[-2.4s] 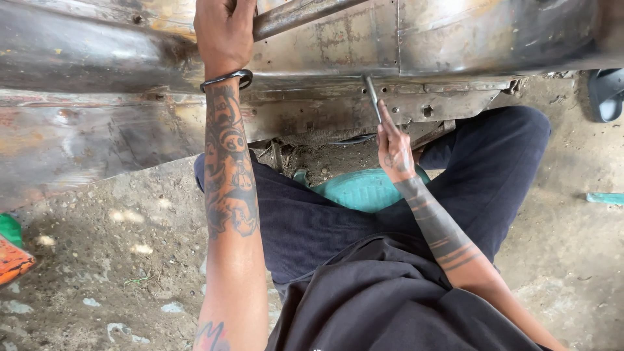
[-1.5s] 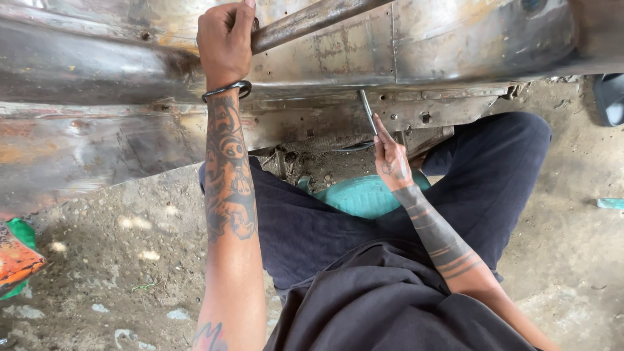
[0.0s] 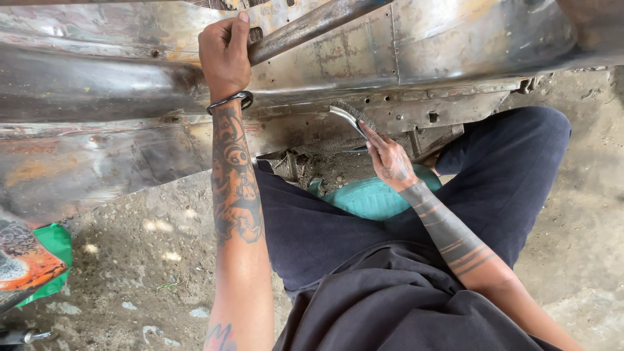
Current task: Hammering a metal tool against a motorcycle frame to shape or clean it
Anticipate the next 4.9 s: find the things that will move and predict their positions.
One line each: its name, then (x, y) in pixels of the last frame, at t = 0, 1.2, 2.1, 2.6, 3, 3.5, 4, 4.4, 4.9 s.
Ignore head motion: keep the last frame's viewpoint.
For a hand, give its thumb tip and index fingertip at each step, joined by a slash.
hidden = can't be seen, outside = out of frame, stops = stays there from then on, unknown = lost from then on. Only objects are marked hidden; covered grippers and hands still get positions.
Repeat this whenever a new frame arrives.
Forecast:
wire brush with red handle: (358, 127) (376, 116) (369, 112) (389, 117) (360, 116) (379, 129) (383, 127) (377, 126) (381, 122)
right hand: (369, 145)/(363, 121) (384, 134)/(381, 111) (377, 129)/(374, 106) (393, 135)/(393, 113) (366, 133)/(364, 111) (382, 139)/(384, 117) (381, 136)/(395, 111) (376, 140)/(387, 115) (380, 134)/(388, 108)

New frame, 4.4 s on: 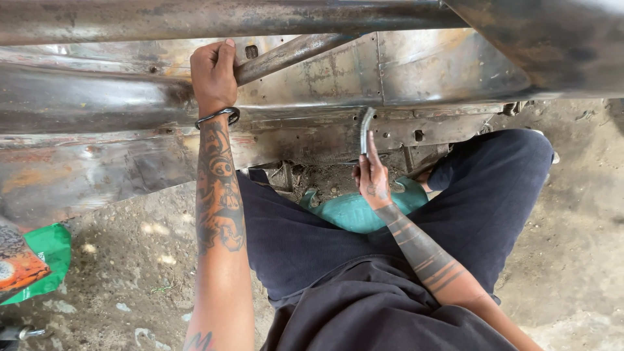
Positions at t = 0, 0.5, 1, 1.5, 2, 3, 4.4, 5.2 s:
wire brush with red handle: (364, 144) (368, 140) (356, 140) (364, 142) (372, 140) (344, 135) (332, 136) (398, 132)
right hand: (363, 158)/(374, 134) (366, 152)/(375, 128) (355, 153)/(365, 131) (362, 154)/(375, 131) (367, 152)/(381, 129) (351, 151)/(349, 130) (340, 143)/(335, 129) (412, 149)/(403, 128)

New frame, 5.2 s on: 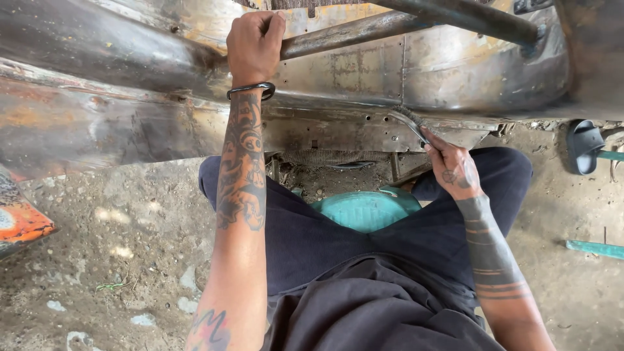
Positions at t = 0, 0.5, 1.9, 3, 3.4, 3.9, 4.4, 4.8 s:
wire brush with red handle: (418, 131) (383, 125) (407, 128) (371, 118) (399, 120) (379, 109) (394, 115) (367, 114)
left hand: (282, 16)/(270, 46) (284, 14)/(272, 45) (281, 11)/(270, 37) (278, 13)/(271, 43) (278, 16)/(270, 43) (278, 14)/(268, 44) (279, 11)/(265, 41) (278, 12)/(265, 33)
right hand: (429, 148)/(423, 127) (393, 137)/(385, 117) (418, 141)/(412, 123) (381, 129)/(373, 111) (413, 129)/(403, 114) (389, 119)/(379, 102) (406, 128)/(397, 112) (380, 123)/(369, 108)

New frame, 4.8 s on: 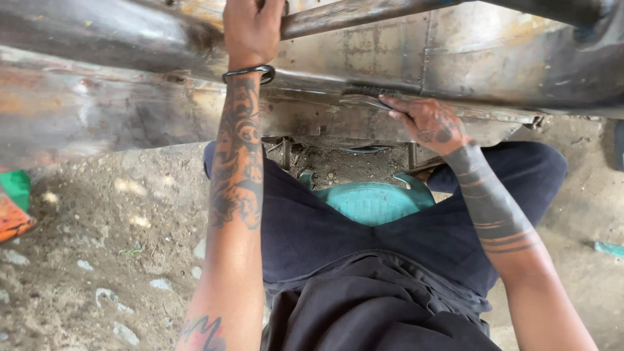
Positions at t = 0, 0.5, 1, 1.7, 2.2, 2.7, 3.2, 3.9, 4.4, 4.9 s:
wire brush with red handle: (378, 101) (404, 107) (352, 88) (432, 121) (316, 95) (464, 112) (427, 136) (409, 140) (416, 141) (417, 146)
left hand: outside/(264, 8) outside/(268, 6) outside/(266, 11) outside/(268, 13) outside outside (289, 1)/(287, 21) (247, 222)/(231, 235) (241, 266)/(233, 278) (112, 330)/(104, 325)
right hand: (392, 112)/(380, 95) (422, 123)/(410, 102) (366, 99)/(356, 82) (441, 137)/(437, 118) (328, 110)/(321, 90) (457, 127)/(474, 104) (425, 152)/(432, 129) (408, 157)/(412, 135) (417, 161)/(420, 137) (420, 169)/(422, 143)

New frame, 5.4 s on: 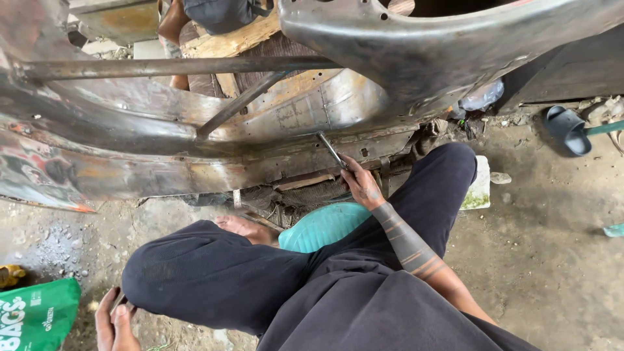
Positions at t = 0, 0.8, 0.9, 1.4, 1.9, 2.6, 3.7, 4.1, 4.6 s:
wire brush with red handle: (337, 158) (352, 143) (362, 137) (363, 143) (357, 145) (350, 145) (352, 148) (342, 141) (326, 147)
left hand: (121, 310)/(112, 292) (157, 301)/(159, 274) (162, 299)/(166, 272) (201, 214)/(196, 204) (230, 156)/(203, 139) (258, 158)/(236, 137) (263, 157)/(234, 137) (262, 160)/(238, 137) (264, 161)/(240, 136)
right hand: (342, 171)/(339, 153) (353, 158)/(355, 141) (364, 151)/(364, 134) (367, 153)/(368, 138) (361, 153)/(358, 142) (355, 153)/(351, 145) (357, 157)/(354, 147) (342, 146)/(341, 135) (325, 152)/(329, 143)

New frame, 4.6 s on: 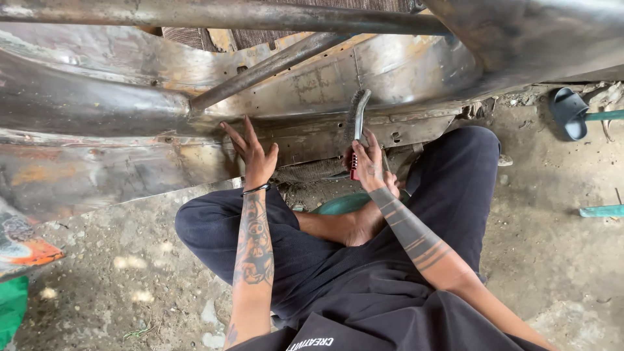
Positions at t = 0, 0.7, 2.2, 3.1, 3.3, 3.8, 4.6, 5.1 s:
wire brush with red handle: (357, 134) (346, 124) (346, 132) (339, 127) (338, 126) (332, 131) (329, 119) (325, 126)
left hand: (275, 146)/(245, 113) (280, 148)/(248, 117) (292, 153)/(257, 125) stops
right hand: (355, 141)/(359, 128) (349, 133)/(351, 117) (345, 142)/(354, 122) (326, 133)/(339, 125) (327, 130)/(338, 125) (321, 136)/(331, 131) (322, 125)/(329, 118) (317, 133)/(328, 123)

